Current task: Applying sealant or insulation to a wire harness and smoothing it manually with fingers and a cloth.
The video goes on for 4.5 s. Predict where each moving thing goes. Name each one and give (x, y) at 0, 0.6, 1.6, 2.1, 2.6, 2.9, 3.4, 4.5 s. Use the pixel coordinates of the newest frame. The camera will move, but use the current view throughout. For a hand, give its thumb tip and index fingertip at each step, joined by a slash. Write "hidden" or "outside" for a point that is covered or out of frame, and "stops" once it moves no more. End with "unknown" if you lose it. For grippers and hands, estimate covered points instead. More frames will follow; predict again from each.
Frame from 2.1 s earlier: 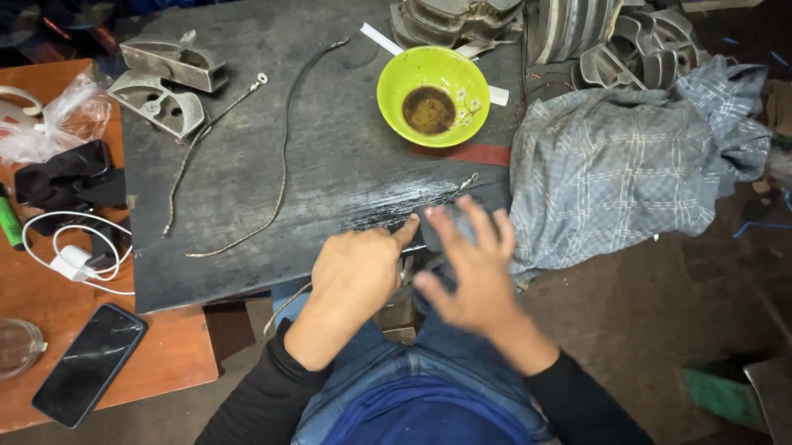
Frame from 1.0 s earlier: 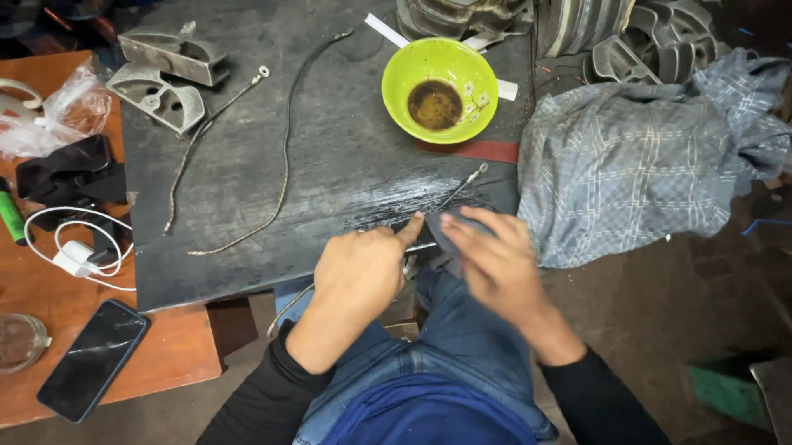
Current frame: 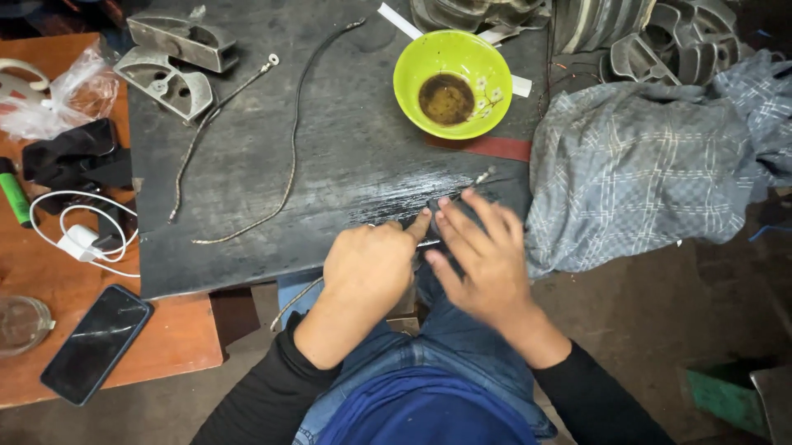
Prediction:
braided wire with ring terminal: (381, 251) (382, 249) (376, 247) (378, 239) (382, 196) (377, 178) (337, 138) (327, 151)
grey plaid cloth: (650, 164) (651, 163) (655, 165) (667, 168) (664, 166) (672, 166) (672, 163) (658, 156)
left hand: (399, 249)/(425, 219) (398, 249)/(425, 221) (402, 237)/(411, 233) (396, 241)/(421, 224) (437, 192)/(434, 187) (430, 180)/(432, 176) (391, 137)/(389, 137) (429, 169)/(427, 169)
right hand: (427, 252)/(435, 217) (480, 204)/(468, 195) (440, 238)/(420, 217) (494, 190)/(485, 169) (484, 201)/(498, 208) (485, 199)/(487, 205) (451, 154)/(444, 158) (446, 161)/(449, 178)

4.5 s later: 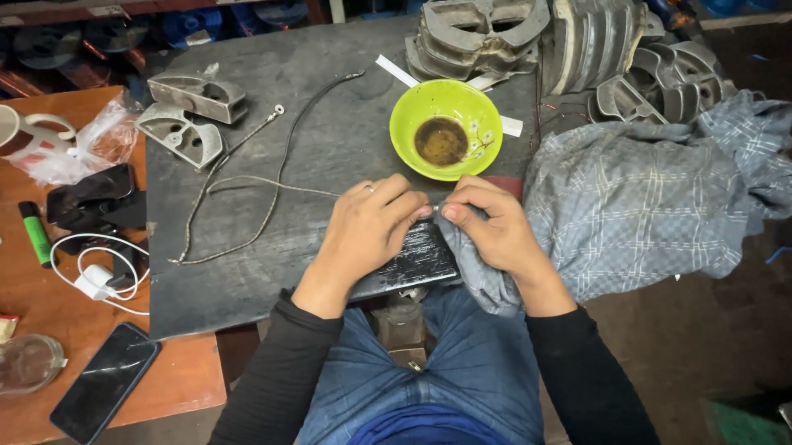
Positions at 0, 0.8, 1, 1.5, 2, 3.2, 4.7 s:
right hand: (442, 202)/(446, 217) (451, 205)/(445, 203) (451, 197)/(459, 227) (450, 212)/(461, 225) (449, 213)/(460, 223) (453, 198)/(455, 221) (455, 190)/(444, 201)

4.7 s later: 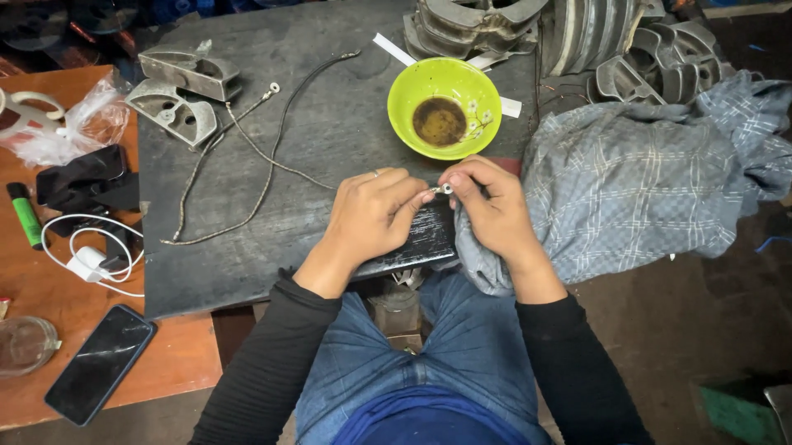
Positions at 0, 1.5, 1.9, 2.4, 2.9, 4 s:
braided wire with ring terminal: (324, 187) (338, 187) (326, 185) (329, 188) (339, 189) (343, 192)
left hand: (427, 193)/(427, 196) (435, 199)/(436, 198) (428, 196)/(430, 196) (423, 193)/(427, 190) (430, 199)/(432, 195) (425, 215)/(433, 207)
right hand: (453, 171)/(442, 183) (461, 167)/(458, 185) (437, 177)/(439, 196) (489, 150)/(471, 170) (451, 168)/(456, 204) (460, 189)/(475, 223)

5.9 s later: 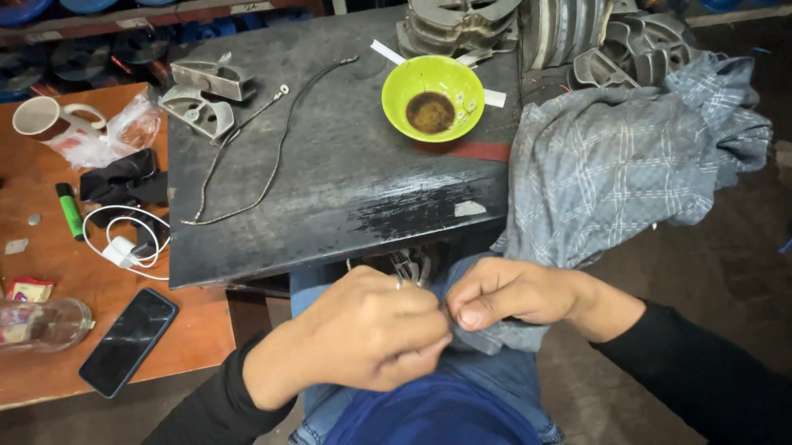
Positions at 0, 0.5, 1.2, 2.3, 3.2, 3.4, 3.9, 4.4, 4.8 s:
braided wire with ring terminal: (390, 309) (392, 320) (385, 306) (380, 311) (380, 313) (386, 317) (377, 308) (369, 295) (317, 246)
grey plaid cloth: (622, 161) (614, 158) (608, 155) (603, 149) (597, 153) (599, 152) (603, 156) (595, 153) (605, 156)
left hand: (447, 336)/(413, 341) (430, 274)/(411, 296) (421, 290)/(411, 311) (428, 325)/(400, 335) (420, 310)/(417, 325) (424, 286)/(397, 305) (421, 312)/(401, 321) (418, 278)/(406, 306) (384, 225)/(381, 230)
right hand: (461, 321)/(492, 322) (442, 259)/(448, 262) (436, 294)/(446, 297) (457, 315)/(463, 320) (441, 302)/(441, 295) (432, 265)/(450, 275) (435, 302)/(472, 311) (467, 273)/(449, 262) (564, 173)/(571, 154)

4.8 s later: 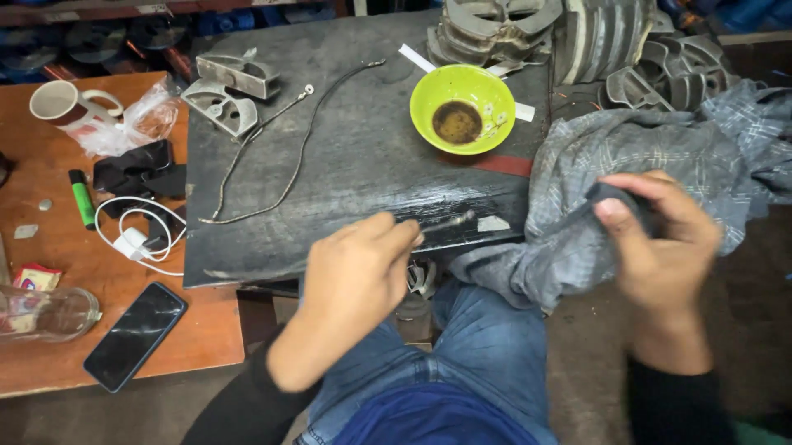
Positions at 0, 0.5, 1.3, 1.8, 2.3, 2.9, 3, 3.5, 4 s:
braided wire with ring terminal: (340, 257) (355, 233) (359, 239) stops
grey plaid cloth: (646, 185) (648, 187) (615, 174) (621, 180) stops
left hand: (410, 240)/(406, 245) (421, 213)/(426, 199) (401, 234)/(410, 232) (400, 236)/(409, 233) (400, 236)/(406, 230) (393, 236)/(392, 231) (376, 238)/(377, 236) (382, 240)/(381, 238) (383, 240)/(382, 238)
right hand: (601, 199)/(609, 181) (460, 206)/(453, 203) (431, 232)/(428, 218) (434, 236)/(434, 230) (407, 248)/(414, 224) (441, 240)/(443, 214) (456, 239)/(455, 211) (440, 238)/(439, 213) (440, 236)/(439, 208)

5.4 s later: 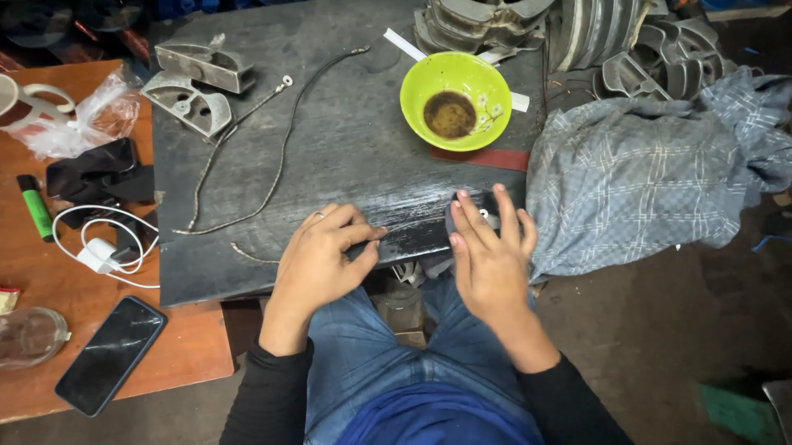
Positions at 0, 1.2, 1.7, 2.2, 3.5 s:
grey plaid cloth: (646, 178) (629, 177) (630, 178) (610, 181) (620, 189)
left hand: (376, 248)/(379, 242) (378, 247)/(378, 245) (373, 244)/(380, 238) (330, 254)/(328, 250) (330, 254)/(326, 251)
right hand: (455, 238)/(454, 206) (390, 262)/(397, 220) (453, 247)/(455, 210) (408, 255)/(410, 216) (373, 277)/(378, 231)

